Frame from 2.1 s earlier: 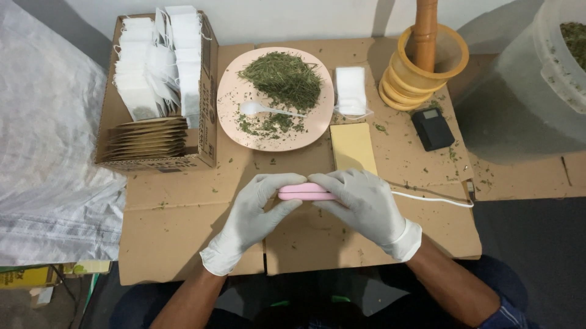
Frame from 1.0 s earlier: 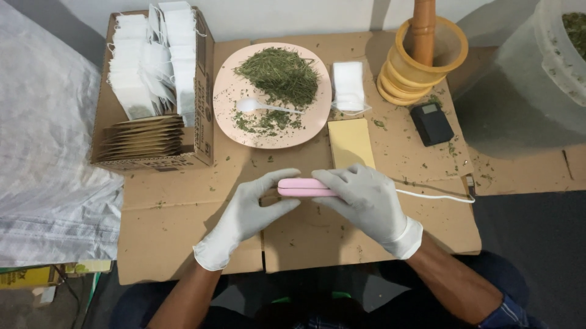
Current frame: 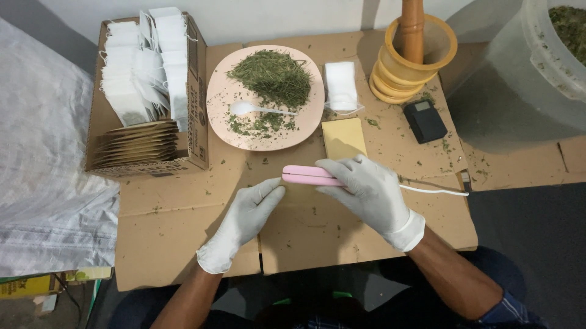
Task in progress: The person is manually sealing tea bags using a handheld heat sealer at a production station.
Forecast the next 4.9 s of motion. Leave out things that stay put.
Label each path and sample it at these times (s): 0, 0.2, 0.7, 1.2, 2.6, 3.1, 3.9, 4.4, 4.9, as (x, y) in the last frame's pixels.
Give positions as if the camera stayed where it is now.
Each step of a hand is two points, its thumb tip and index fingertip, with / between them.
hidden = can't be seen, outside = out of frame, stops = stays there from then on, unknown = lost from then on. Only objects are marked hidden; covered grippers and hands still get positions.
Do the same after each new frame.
brown paper pouch: (299, 196) (298, 197) (298, 196) (298, 196) (294, 178) stops
left hand: (281, 189)/(289, 179) (282, 189)/(291, 179) (284, 192)/(292, 181) (281, 191)/(291, 182) (277, 173)/(282, 165) (277, 171)/(283, 165) (278, 175)/(285, 167) (276, 172)/(285, 165) (279, 173)/(288, 161)
right hand: (322, 186)/(319, 168) (322, 186)/(319, 168) (323, 185)/(323, 169) (324, 184)/(323, 169) (320, 172)/(313, 171) (320, 171)/(313, 176) (317, 171)/(316, 158) (319, 170)/(320, 152) (318, 170)/(318, 150)

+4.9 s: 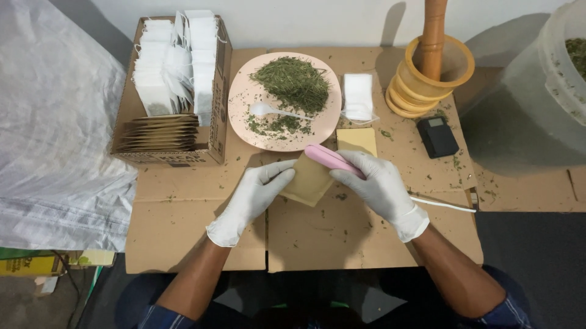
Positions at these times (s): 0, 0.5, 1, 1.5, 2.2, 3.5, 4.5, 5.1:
pink handheld heat sealer: (342, 164) (343, 166) (410, 148) (408, 162) (402, 150) stops
brown paper pouch: (308, 181) (308, 180) (294, 159) (289, 154) (284, 149) (214, 122) (148, 95) (154, 106)
left hand: (294, 173)/(303, 162) (294, 172)/(303, 163) (275, 157)/(280, 151) (271, 154)/(276, 146) (268, 154)/(276, 148) (195, 124)/(198, 149) (139, 95)/(153, 87) (145, 105)/(158, 101)
right hand: (332, 173)/(333, 154) (333, 175)/(334, 154) (393, 157)/(415, 125) (397, 174)/(419, 149) (318, 163)/(316, 154) (289, 139)/(289, 115) (383, 153)/(382, 145) (373, 164)/(373, 156)

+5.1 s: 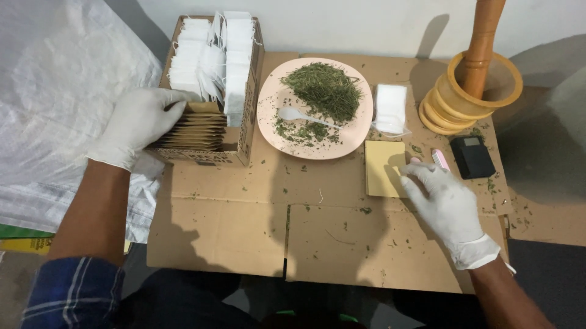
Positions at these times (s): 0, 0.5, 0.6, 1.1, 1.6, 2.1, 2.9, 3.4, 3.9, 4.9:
left hand: (181, 102)/(193, 99) (178, 97)/(200, 99) (187, 71)/(184, 78) (187, 91)/(214, 91) (196, 66)/(203, 65) (210, 73)/(221, 73) (223, 76)/(239, 49) (228, 80)/(217, 94) (224, 90)/(226, 88) (342, 195)/(338, 185)
right hand: (404, 180)/(405, 171) (397, 185)/(396, 181) (397, 185)/(396, 183) (400, 186)/(398, 181) (405, 188)/(403, 178) (405, 188)/(401, 179) (403, 190)/(401, 181) (403, 191)/(399, 183) (406, 191)/(403, 181) (396, 206)/(392, 166)

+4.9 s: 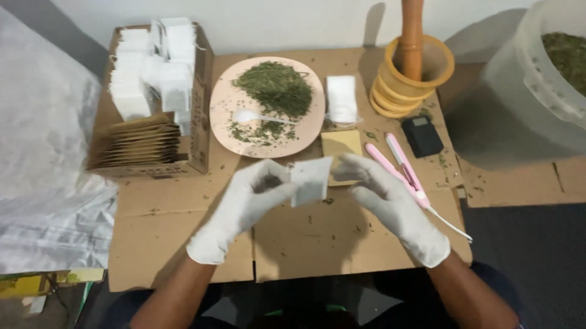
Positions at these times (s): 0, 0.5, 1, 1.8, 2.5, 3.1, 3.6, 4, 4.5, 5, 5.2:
white tea bag with string: (310, 180) (334, 192) (326, 213) (323, 208) (322, 206) (339, 192) (329, 198) (323, 198) (327, 195) (323, 208) (321, 209)
left hand: (296, 191)/(292, 181) (295, 182)/(283, 187) (314, 208)/(320, 203) (310, 203)/(316, 205) (313, 203)/(321, 206) (290, 179)/(292, 175) (324, 207)/(322, 198) (321, 203)/(324, 202) (321, 207)/(319, 203) (322, 211)/(319, 205) (320, 209)/(322, 196)
right hand: (347, 194)/(340, 156) (349, 189)/(346, 189) (333, 208)/(330, 204) (335, 204)/(329, 200) (329, 204)/(326, 197) (351, 192)/(350, 190) (343, 200)/(342, 194) (329, 204)/(329, 199) (336, 195)/(338, 187) (332, 202)/(325, 195) (331, 202)/(323, 196)

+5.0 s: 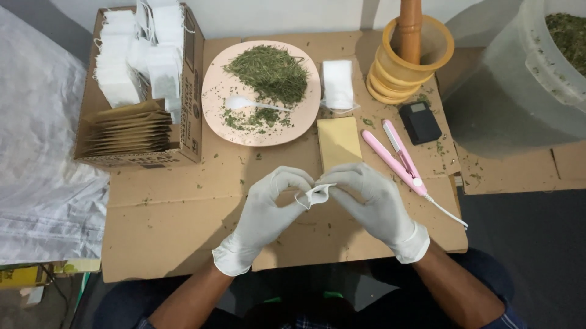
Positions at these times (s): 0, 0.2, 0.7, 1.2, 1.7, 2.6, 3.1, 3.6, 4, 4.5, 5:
pink handheld heat sealer: (399, 164) (399, 164) (399, 164) (399, 164) (399, 164) (399, 164) (399, 164) (401, 159) (402, 155) (355, 183) (315, 178)
white tea bag with string: (317, 195) (314, 195) (321, 183) (328, 192) (340, 181) (321, 187) (291, 177) (273, 177) (275, 179) (284, 182) (293, 174)
left hand: (316, 198)/(313, 192) (314, 195)/(316, 183) (305, 193)/(307, 173) (285, 176)/(285, 168) (318, 222)/(323, 218) (310, 196)/(304, 149) (275, 180)/(275, 150) (266, 178)/(257, 144) (265, 179)/(251, 147) (268, 182)/(271, 158) (274, 181)/(276, 163)
right hand: (326, 188)/(319, 181) (325, 188)/(317, 183) (335, 186)/(331, 178) (339, 188)/(336, 186) (352, 175)/(343, 177) (335, 186)/(331, 177) (370, 165)/(373, 146) (388, 173)/(415, 143) (394, 168)/(409, 149) (354, 203)/(339, 153) (322, 197)/(320, 163)

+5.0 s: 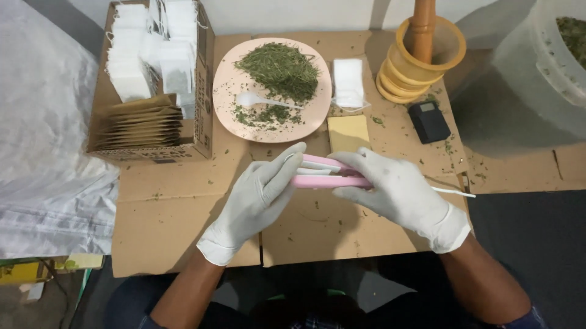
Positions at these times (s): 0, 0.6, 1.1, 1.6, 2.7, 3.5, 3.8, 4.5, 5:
left hand: (291, 176)/(298, 158) (293, 184)/(308, 158) (296, 185)/(308, 158) (300, 186)/(309, 158) (297, 190)/(303, 168) (295, 184)/(298, 169) stops
right hand: (338, 193)/(335, 159) (333, 194)/(328, 166) (332, 193)/(327, 168) (332, 193)/(328, 168) (330, 190)/(326, 172) (326, 185)/(323, 168) (326, 184)/(324, 169) (325, 183)/(323, 169) (325, 185)/(320, 167)

